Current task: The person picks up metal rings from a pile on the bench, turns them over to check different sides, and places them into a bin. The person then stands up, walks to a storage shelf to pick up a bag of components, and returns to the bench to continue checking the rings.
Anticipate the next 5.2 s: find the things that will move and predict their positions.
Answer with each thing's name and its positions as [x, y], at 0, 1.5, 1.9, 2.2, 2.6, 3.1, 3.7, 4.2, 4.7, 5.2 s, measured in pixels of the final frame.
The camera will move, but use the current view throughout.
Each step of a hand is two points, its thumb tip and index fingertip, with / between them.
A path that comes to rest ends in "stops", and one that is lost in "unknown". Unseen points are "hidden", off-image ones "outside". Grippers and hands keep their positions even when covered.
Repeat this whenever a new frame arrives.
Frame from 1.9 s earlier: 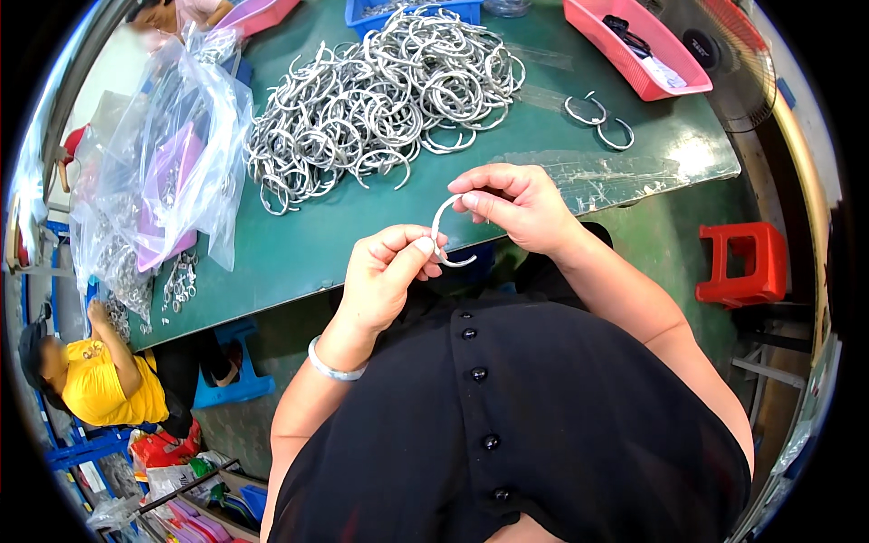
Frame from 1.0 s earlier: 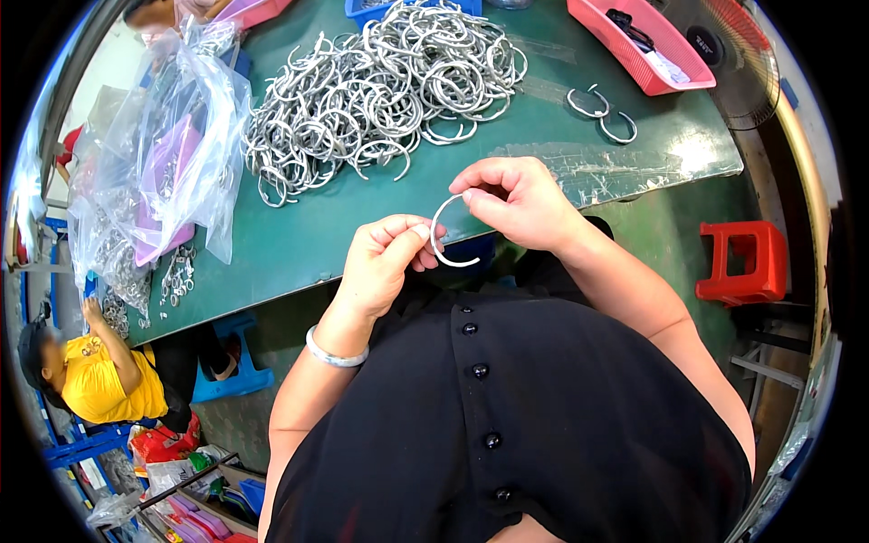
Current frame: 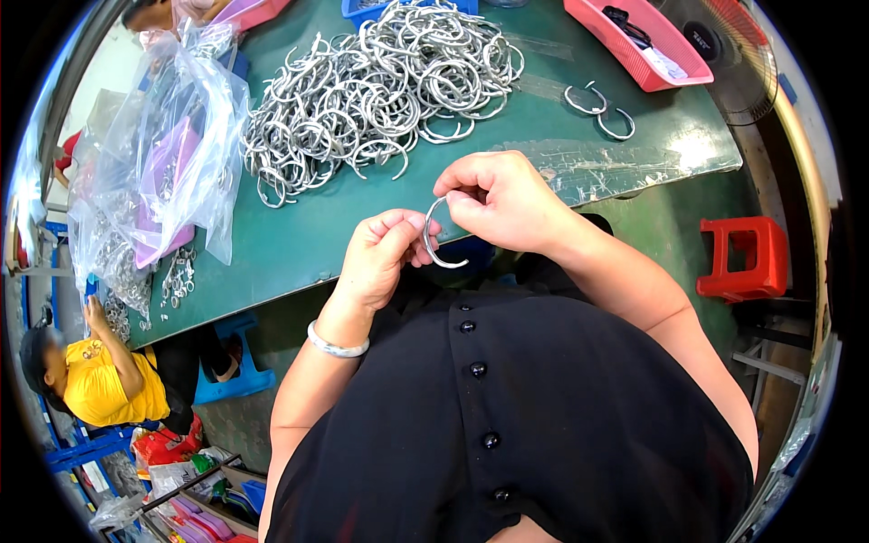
silver open metal ring: [437, 232] [449, 216] [447, 209] [425, 199] [423, 201] [418, 204] hidden hidden hidden hidden
large clear plastic bag: [187, 141] [187, 141] [187, 141] [187, 141] [187, 141] [187, 141] [153, 143] [178, 146] stops
left hand: [417, 218]/[435, 227] [447, 248]/[447, 223] [446, 250]/[446, 224] [432, 237]/[424, 211] [429, 236]/[421, 213] [427, 240]/[419, 222] [201, 173]/[192, 165] [225, 197]/[211, 181] [319, 218]/[289, 196] [318, 205]/[290, 187]
right hand: [457, 201]/[447, 194] [458, 215]/[444, 191] [454, 211]/[437, 174] [463, 191]/[460, 180] [439, 205]/[435, 206] [433, 209]/[430, 211] [470, 182]/[470, 182] [492, 172]/[490, 168] [490, 168]/[488, 165] [493, 153]/[492, 147]

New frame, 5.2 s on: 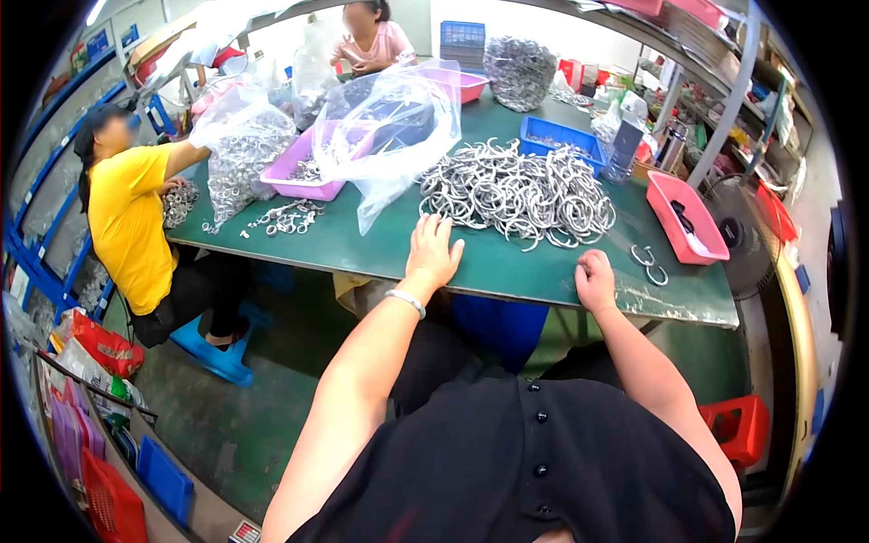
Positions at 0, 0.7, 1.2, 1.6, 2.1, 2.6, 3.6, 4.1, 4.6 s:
silver open metal ring: hidden hidden hidden hidden hidden hidden [528, 196] [556, 183] [573, 208]
large clear plastic bag: [390, 133] [390, 133] [390, 133] [390, 133] [390, 133] [390, 133] [390, 133] [384, 131] [396, 163]
left hand: [459, 241]/[447, 217] [461, 245]/[449, 220] [460, 256]/[447, 228] [447, 252]/[434, 227] [437, 257]/[425, 233] [439, 254]/[430, 231] [436, 250]/[431, 239] [385, 129]/[378, 119] [422, 202]/[407, 200]
right hand: [579, 267]/[580, 262] [576, 270]/[579, 265] [577, 279]/[579, 271] [570, 276]/[571, 267] [539, 200]/[537, 198] [529, 186]/[529, 189] [524, 185]/[525, 190] [565, 184]/[563, 187] [588, 211]/[586, 213]

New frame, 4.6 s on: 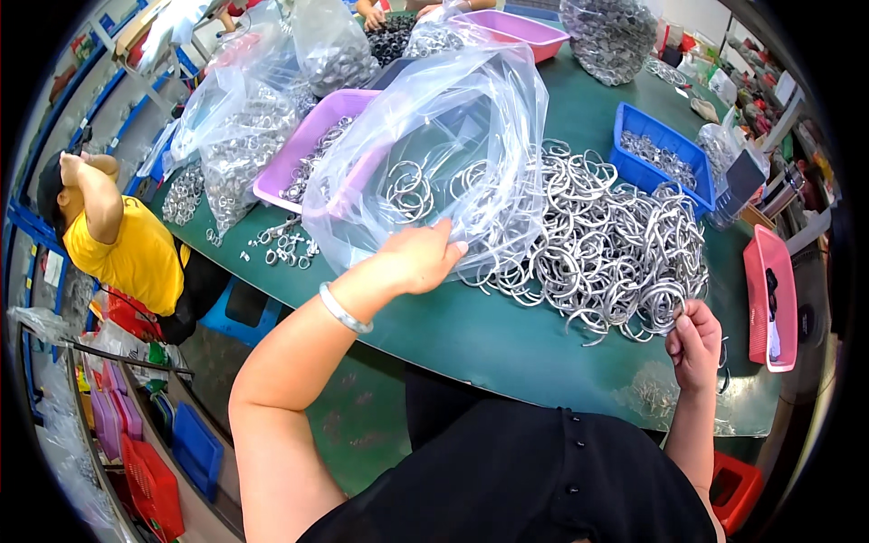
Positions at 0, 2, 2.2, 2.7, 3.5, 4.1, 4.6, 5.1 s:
silver open metal ring: [665, 301] [643, 312] [653, 321] [650, 342] [641, 355] [633, 368] [648, 364] [656, 369]
left hand: [461, 247]/[443, 230] [615, 329]/[621, 323] [626, 329]/[631, 329] [625, 344]/[631, 337] [617, 346]/[629, 335] [620, 348]/[632, 332] [619, 356]/[630, 340] [637, 378]/[654, 369]
right hand: [682, 315]/[678, 315] [660, 339]/[654, 335] [661, 351]/[656, 339] [677, 349]/[674, 337] [664, 382]/[663, 370] [646, 402]/[657, 389] [664, 384]/[677, 373] [661, 371]/[663, 357]

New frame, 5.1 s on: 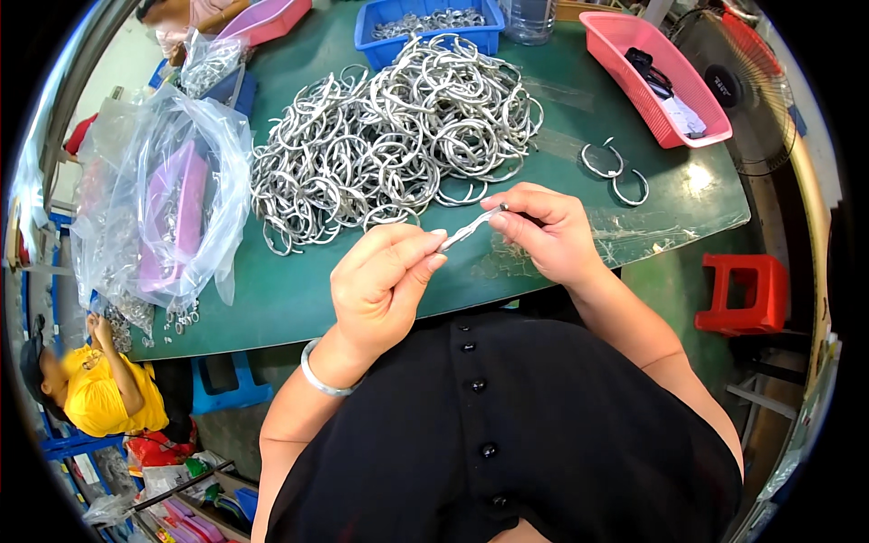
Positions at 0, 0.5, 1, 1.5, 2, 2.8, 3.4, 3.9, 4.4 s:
silver open metal ring: [470, 227] [471, 224] [458, 225] [448, 225] [376, 218] hidden hidden hidden hidden
left hand: [436, 252]/[439, 233] [452, 248]/[459, 227] [444, 222]/[448, 209] [430, 213]/[436, 205] [363, 229]/[371, 228] [230, 224]/[219, 209] [299, 262]/[289, 245] [345, 82]/[327, 76] [326, 73]/[323, 74]
right hand: [494, 222]/[486, 207] [485, 220]/[468, 225] [472, 233]/[461, 246] [465, 234]/[456, 247] [462, 233]/[454, 238] [423, 115]/[429, 105] [428, 101]/[431, 95] [435, 137]/[440, 121] [512, 174]/[511, 159]

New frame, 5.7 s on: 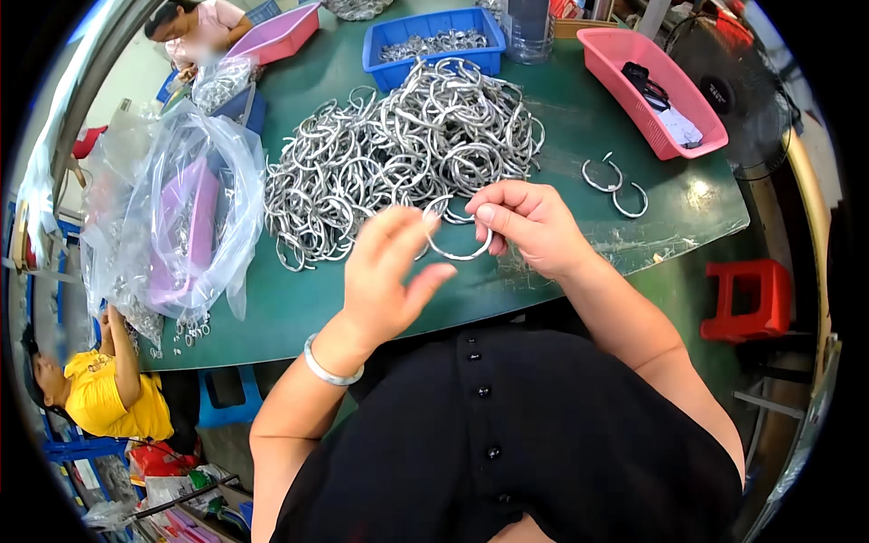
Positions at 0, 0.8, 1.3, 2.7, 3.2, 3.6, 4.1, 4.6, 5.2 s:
silver open metal ring: [459, 231] [450, 249] [445, 254] [452, 248] [469, 253] [467, 248] [452, 252] hidden hidden
left hand: [437, 255]/[428, 219] [413, 241]/[430, 239] [418, 250]/[439, 241] [423, 260]/[431, 236] [444, 276]/[442, 260] [455, 266]/[453, 259] [433, 253]/[435, 248] [199, 218]/[191, 217] [338, 258]/[332, 249]
right hand: [481, 207]/[469, 211] [485, 222]/[476, 232] [462, 244]/[457, 244] [492, 239]/[489, 235] [500, 231]/[489, 223] [484, 240]/[473, 242] [476, 249]/[466, 254] [446, 210]/[439, 205] [389, 129]/[395, 122]

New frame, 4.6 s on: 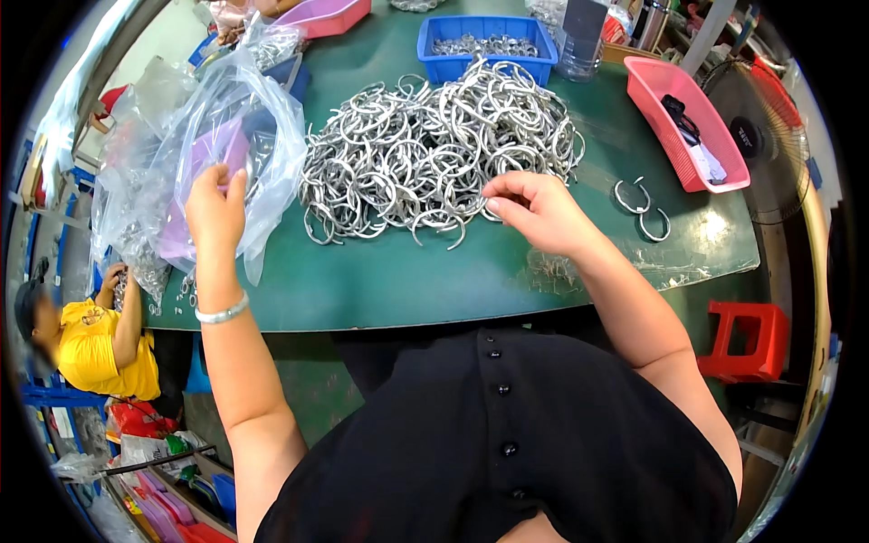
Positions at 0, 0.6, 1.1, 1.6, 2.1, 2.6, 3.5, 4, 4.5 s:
silver open metal ring: hidden hidden [477, 95] [479, 78] [480, 79] [473, 105] [467, 222] [483, 255] [471, 246]
left hand: [239, 167]/[229, 164] [379, 231]/[374, 221] [390, 248]/[386, 238] [398, 255]/[395, 243] [401, 256]/[396, 246] [407, 260]/[403, 247] [404, 207]/[429, 225] [447, 252]/[461, 266] [429, 242]/[443, 241]
right hand: [494, 203]/[487, 198] [449, 117]/[455, 111] [479, 111]/[488, 118] [471, 93]/[482, 99] [473, 76]/[478, 88] [471, 119]/[478, 116] [512, 218]/[505, 204] [525, 259]/[518, 240] [513, 250]/[508, 233]

